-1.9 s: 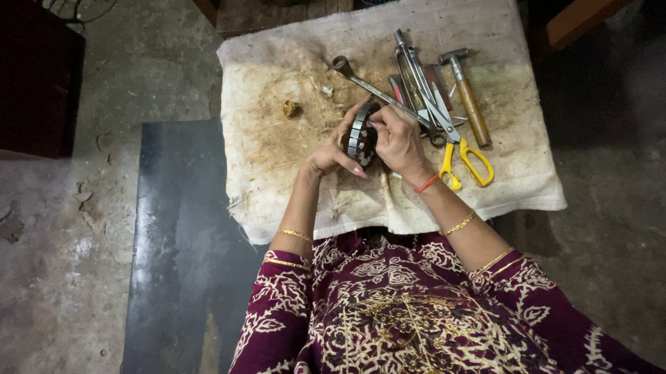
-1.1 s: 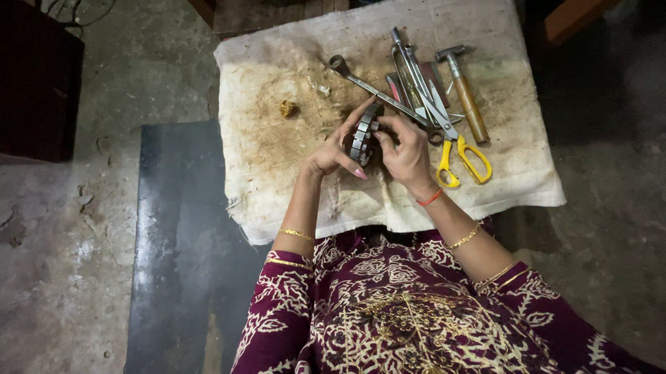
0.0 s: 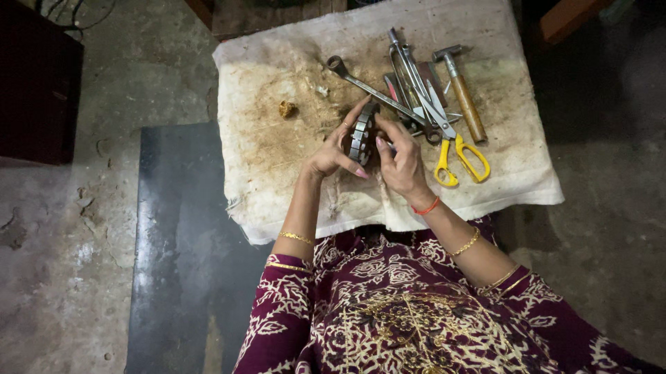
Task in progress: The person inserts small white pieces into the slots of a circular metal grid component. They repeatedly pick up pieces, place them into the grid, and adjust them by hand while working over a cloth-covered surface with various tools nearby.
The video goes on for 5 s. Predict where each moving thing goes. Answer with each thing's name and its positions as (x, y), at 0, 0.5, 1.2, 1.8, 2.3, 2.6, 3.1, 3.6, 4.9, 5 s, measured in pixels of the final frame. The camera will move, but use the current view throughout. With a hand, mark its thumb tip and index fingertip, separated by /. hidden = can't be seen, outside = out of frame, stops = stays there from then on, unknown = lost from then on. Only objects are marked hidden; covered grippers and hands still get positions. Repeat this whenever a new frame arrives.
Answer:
circular slotted metal stator: (364, 133) (397, 136) stops
left hand: (360, 177)/(369, 99) (404, 178)/(396, 103) (414, 163)/(396, 119) (414, 168)/(400, 118) (408, 170)/(399, 120) (412, 172)/(398, 117) (410, 171)/(398, 120) (404, 171)/(400, 120) stops
right hand: (381, 140)/(380, 119) (429, 131)/(414, 122) (420, 141)/(409, 128) (420, 138)/(410, 129) (417, 131)/(411, 130) (416, 135)/(411, 126) (415, 124)/(412, 125) stops

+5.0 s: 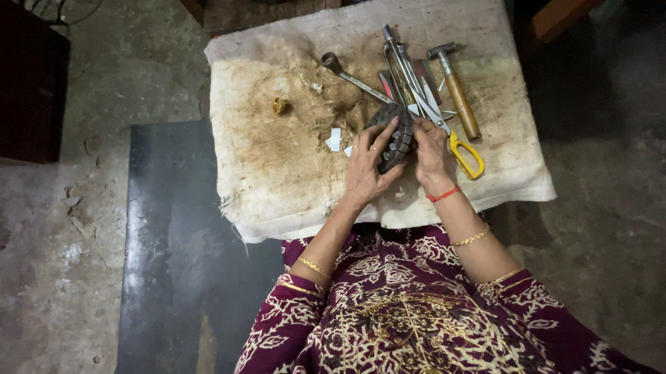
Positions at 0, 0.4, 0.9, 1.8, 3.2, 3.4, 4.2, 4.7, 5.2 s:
circular slotted metal stator: (392, 137) (393, 136) (392, 136) (389, 134) (385, 134) (384, 134) (387, 134) (388, 122) (388, 122)
left hand: (404, 167)/(395, 121) (403, 166)/(395, 120) (402, 168)/(395, 120) (337, 147)/(326, 127) (346, 142)/(329, 136) (337, 138)/(330, 134) (339, 137)/(338, 140) (378, 141)/(374, 135) (383, 144)/(381, 137)
right hand: (413, 125)/(406, 128) (413, 123)/(406, 123) (412, 123)/(400, 121) (393, 153)/(420, 128) (391, 143)/(395, 131) (392, 139)/(399, 128) (405, 135)/(409, 117) (381, 150)/(384, 118) (392, 146)/(394, 139)

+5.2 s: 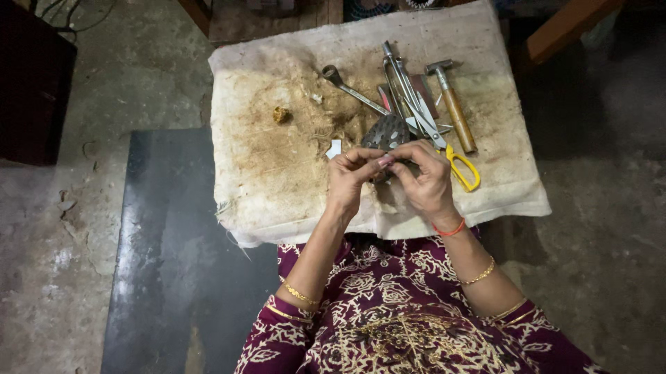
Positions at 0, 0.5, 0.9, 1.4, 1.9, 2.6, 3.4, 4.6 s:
circular slotted metal stator: (386, 140) (391, 145) (393, 147) (397, 152) (390, 149) (384, 142) (347, 140) (356, 141)
small white insulation piece: (384, 159) (429, 140) (431, 144) (429, 147) (412, 149) (390, 144) (362, 137) (356, 139)
left hand: (383, 161)/(381, 154) (413, 164)/(362, 109) (413, 171)/(376, 118) (403, 191)/(388, 107) (389, 196)/(389, 112) (404, 174)/(361, 108) (338, 157)/(349, 131) (352, 166)/(356, 116)
right hand: (391, 164)/(394, 156) (427, 144)/(435, 137) (430, 147)/(437, 143) (428, 150)/(434, 148) (413, 151)/(417, 149) (404, 146)/(408, 144) (367, 136)/(369, 135) (362, 138)/(365, 136)

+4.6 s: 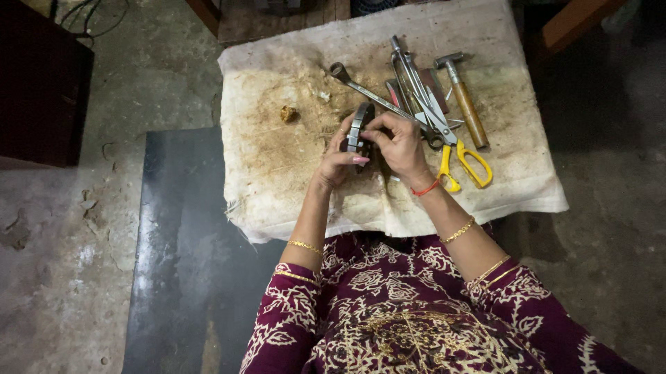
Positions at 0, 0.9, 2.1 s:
circular slotted metal stator: (361, 135) (361, 131) (377, 132)
small white insulation piece: (361, 133) (365, 132) (382, 134)
left hand: (357, 160)/(362, 111) (357, 155)/(363, 110) (377, 160)/(373, 110)
right hand: (367, 132)/(371, 130) (370, 137)/(366, 126) (386, 140)/(388, 130)

